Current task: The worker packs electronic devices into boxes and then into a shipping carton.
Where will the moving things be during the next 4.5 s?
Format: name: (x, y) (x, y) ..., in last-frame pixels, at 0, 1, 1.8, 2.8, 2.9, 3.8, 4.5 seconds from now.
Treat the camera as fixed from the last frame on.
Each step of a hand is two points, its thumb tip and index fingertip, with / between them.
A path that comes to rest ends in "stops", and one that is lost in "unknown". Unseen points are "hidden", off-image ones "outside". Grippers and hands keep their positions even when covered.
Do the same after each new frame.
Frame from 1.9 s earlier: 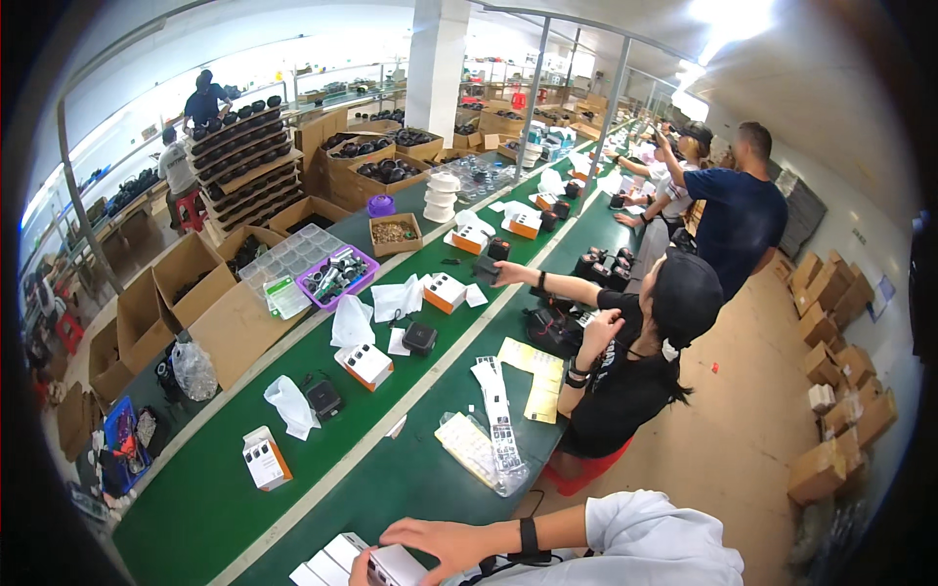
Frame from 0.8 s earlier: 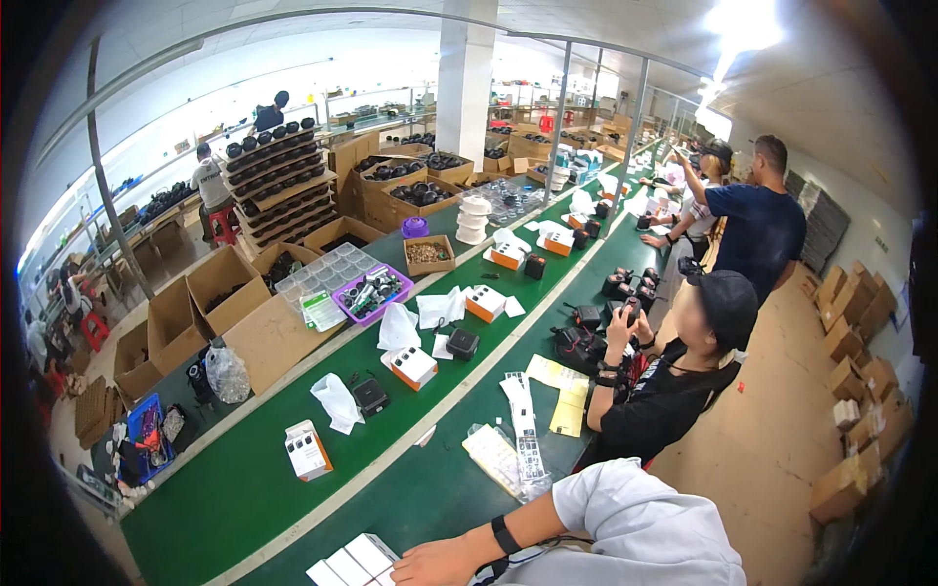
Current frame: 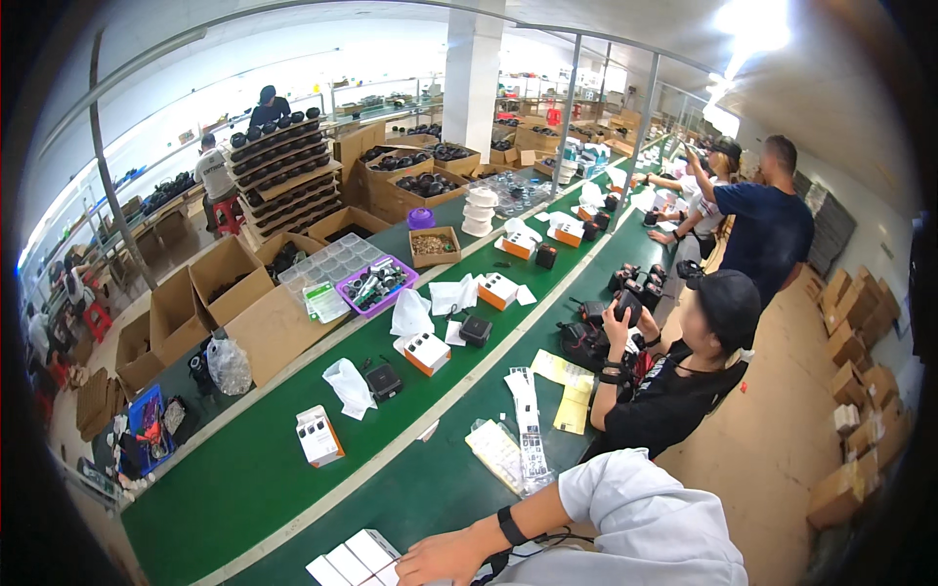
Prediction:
white and orange product box: hidden hidden (397, 569) (312, 484) (267, 473) (270, 489) (265, 465)
white plastic bag: hidden hidden hidden (329, 463) (305, 452) (316, 431) (330, 449)
left hand: outside/(435, 578) outside/(447, 577) outside/(373, 554) (300, 492)/(285, 456) (267, 496)/(248, 458) (277, 512)/(242, 477) (269, 496)/(235, 449)
right hand: outside outside (422, 561)/(412, 559) (330, 464)/(308, 460) (309, 448)/(301, 437) (332, 440)/(327, 437) (346, 451)/(335, 446)

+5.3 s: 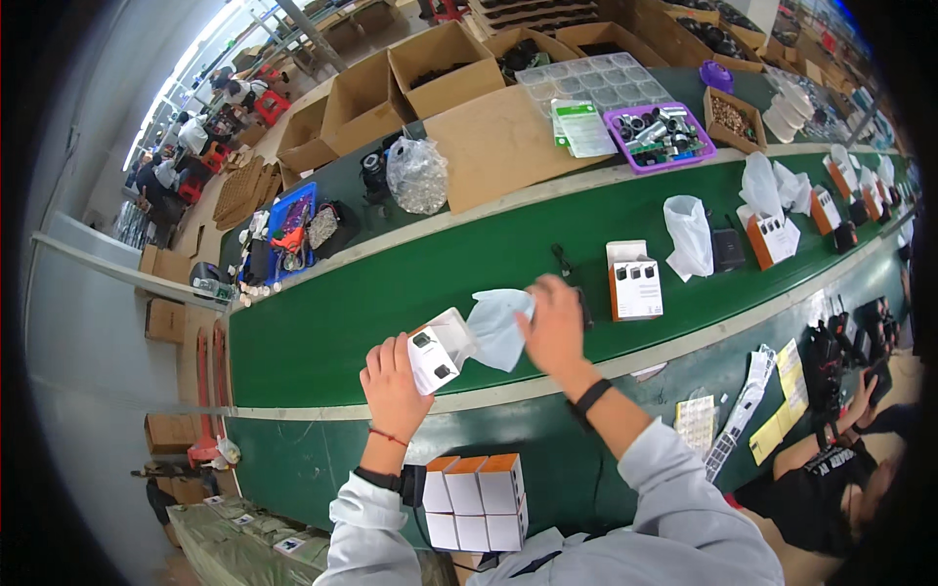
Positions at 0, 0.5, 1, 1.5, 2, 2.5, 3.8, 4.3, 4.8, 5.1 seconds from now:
white and orange product box: (435, 355) (475, 368) (530, 305) stops
white and orange product box: (500, 483) (500, 483) (500, 483) (500, 483) (572, 508) (527, 554) (482, 552) (519, 494) (493, 476) (399, 392)
white plastic bag: (498, 325) (612, 296) stops
left hand: (423, 384)/(400, 335) (451, 397)/(455, 348) (448, 380)/(420, 341) (385, 518)/(379, 497) (573, 552)/(553, 502) (556, 566)/(553, 507) (493, 548)/(468, 505) (504, 519)/(527, 496) (484, 524)/(498, 475) (400, 421)/(376, 364)
right hand: (519, 315)/(533, 287) (471, 356)/(475, 348) (545, 338)/(562, 316) (518, 493)/(488, 491) (560, 513)/(599, 462) outside/(549, 573) (494, 573)/(489, 552) (536, 444)/(498, 448) (518, 430)/(477, 424) (471, 379)/(464, 347)

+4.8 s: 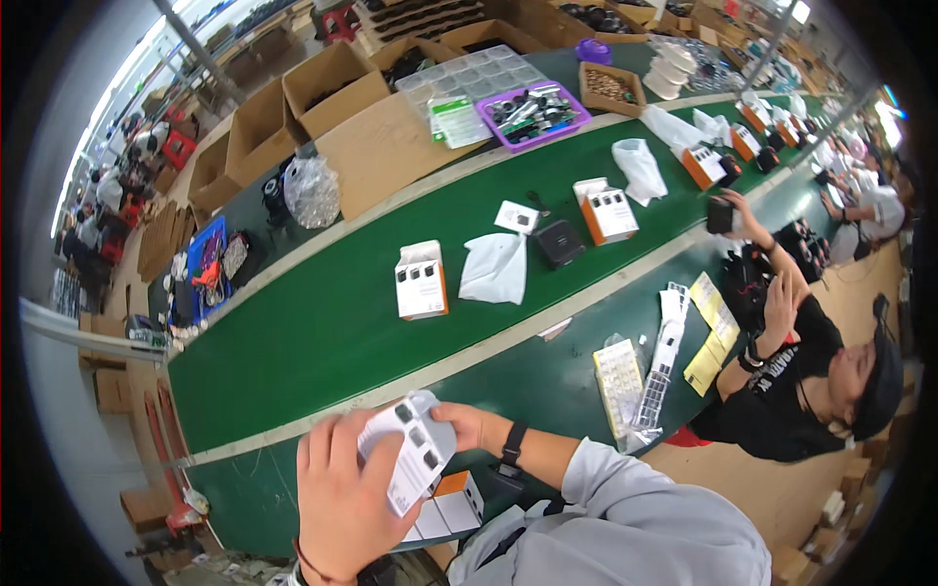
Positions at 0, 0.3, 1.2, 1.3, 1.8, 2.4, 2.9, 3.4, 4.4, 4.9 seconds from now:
white and orange product box: (407, 447) (316, 391) (345, 331) stops
white and orange product box: (460, 501) (460, 501) (460, 501) (460, 501) (460, 501) (460, 501) (460, 501) (460, 501) (460, 501) (472, 486)
white plastic bag: hidden (377, 360) (393, 294) (396, 315) (343, 253) (446, 221) stops
left hand: (410, 492)/(399, 437) (326, 422)/(292, 371) (348, 402)/(307, 380) (358, 425)/(319, 404) (415, 472)/(375, 455) (416, 489)/(376, 472) (412, 486)/(374, 471) (416, 492)/(382, 476) (409, 468)/(379, 453) (393, 481)/(368, 467)
right hand: (431, 407)/(396, 411) (377, 368)/(367, 342) (393, 324)/(388, 321) (400, 329)/(395, 326) (365, 276)/(359, 268) (415, 152)/(415, 148) (423, 190)/(423, 188) (424, 147)/(424, 147) (461, 398)/(442, 375) (474, 505)/(466, 458)

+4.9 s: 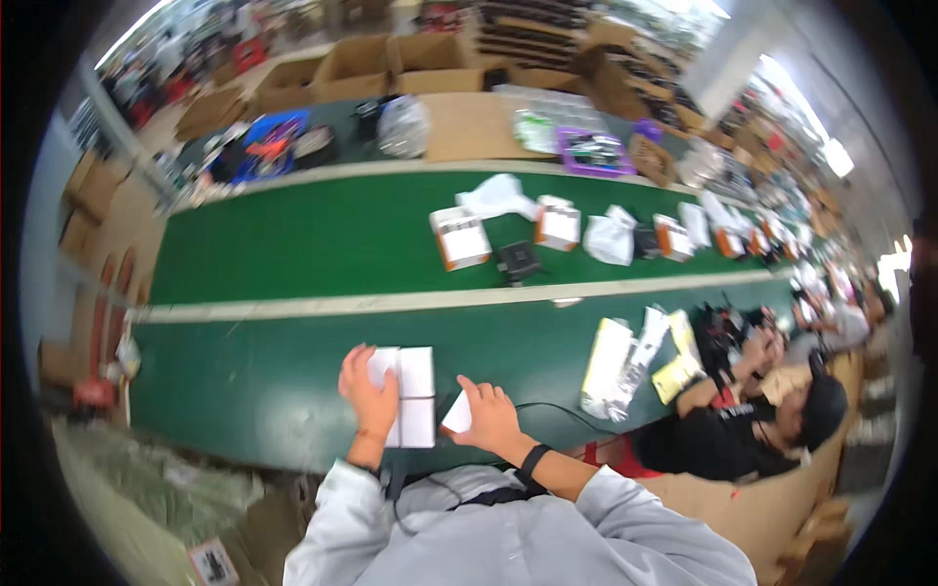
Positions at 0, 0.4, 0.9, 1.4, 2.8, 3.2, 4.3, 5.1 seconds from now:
white and orange product box: (459, 413) (452, 400) (436, 465) (434, 475) (439, 225) (412, 194) (372, 257) (404, 236)
white plastic bag: hidden hidden hidden hidden hidden (438, 203) (449, 211) (525, 187)
left hand: (390, 377)/(372, 353) (466, 435)/(474, 386) (443, 457)/(462, 418) (439, 463)/(463, 440) (447, 249)/(472, 183) (405, 231)/(380, 174) (374, 295)/(338, 256) (392, 279)/(356, 248)
right hand: (455, 432)/(465, 380) (484, 384)/(454, 396) (461, 509)/(446, 457) (472, 521)/(441, 473) (435, 230)/(401, 226) (447, 202)/(443, 206) (464, 221)/(462, 216) (433, 389)/(408, 358)

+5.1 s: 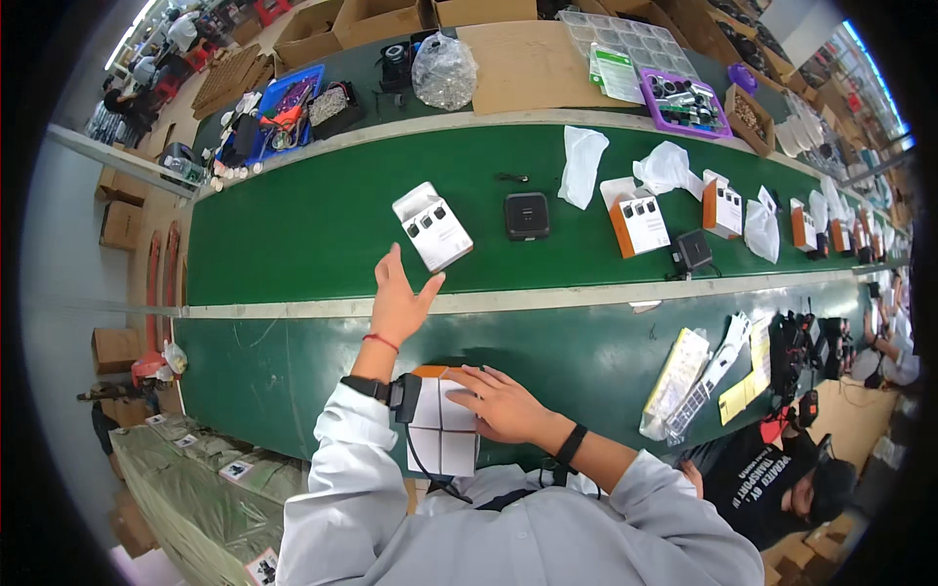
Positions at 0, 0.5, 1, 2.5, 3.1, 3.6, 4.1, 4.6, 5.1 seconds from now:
white and orange product box: (460, 403) (477, 397) (522, 427) (478, 406) (357, 288) (362, 254) (353, 235) (338, 271) (379, 300)
white plastic bag: hidden hidden hidden hidden (450, 269) (438, 229) (445, 213) (429, 176) (429, 176)
left hand: (436, 282)/(392, 245) (418, 385)/(401, 358) (520, 483)/(514, 395) (461, 462)/(489, 424) (360, 349)/(298, 247) (358, 281)/(341, 218) (361, 262)/(317, 212) (342, 310)/(282, 265) (374, 335)/(362, 296)
right hand: (479, 418)/(453, 387) (492, 397)/(479, 381) (538, 478)/(553, 417) (504, 389)/(481, 383) (441, 258)/(436, 231) (440, 219)/(426, 184) (451, 237)/(449, 233) (445, 232)/(442, 218) (401, 272)/(411, 265)

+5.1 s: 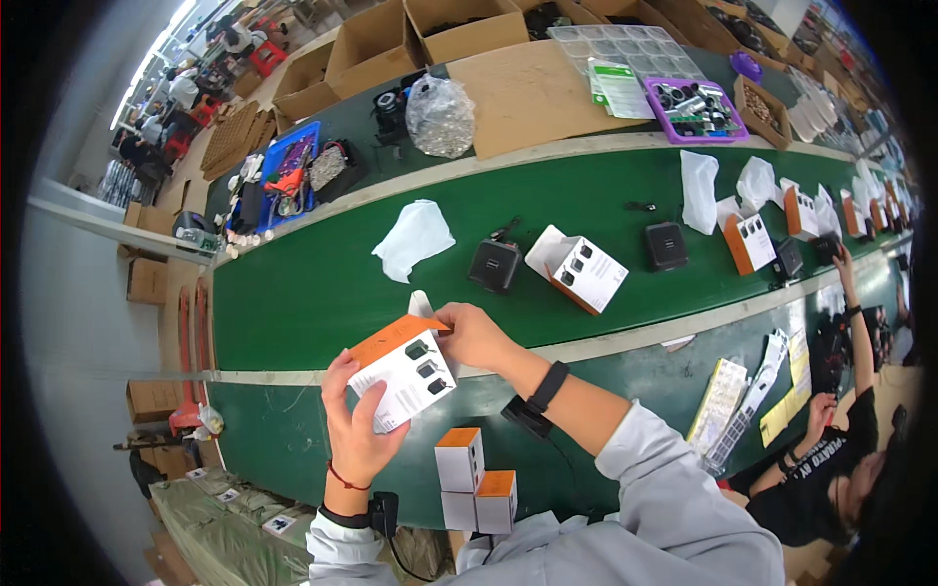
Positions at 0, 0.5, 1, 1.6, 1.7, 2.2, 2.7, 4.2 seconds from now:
white and orange product box: (585, 272) (596, 256) (521, 457) (536, 512) (541, 507) (581, 345) (665, 191) (665, 191)
white and orange product box: (403, 372) (391, 319) (403, 318) (403, 318) (403, 318) (403, 318) (429, 315) outside
white and orange product box: (459, 459) (459, 459) (459, 459) (459, 459) (459, 459) (459, 459) (459, 459) (540, 523)
white paper leaflet: hidden hidden hidden hidden hidden (669, 269) (651, 159) hidden
left hand: (400, 411)/(380, 383) (404, 362)/(365, 343) (517, 503)/(502, 434) (518, 547)/(520, 494) (530, 542)/(526, 490) (575, 375)/(558, 329) (441, 343)/(396, 324) (545, 563)/(540, 511)
right hand: (423, 342)/(433, 331) (597, 270)/(620, 224) (565, 485)/(583, 456) (559, 499)/(549, 471) (554, 481)/(552, 462) (666, 309)/(675, 306) (625, 451)/(629, 438) (547, 551)/(567, 510)

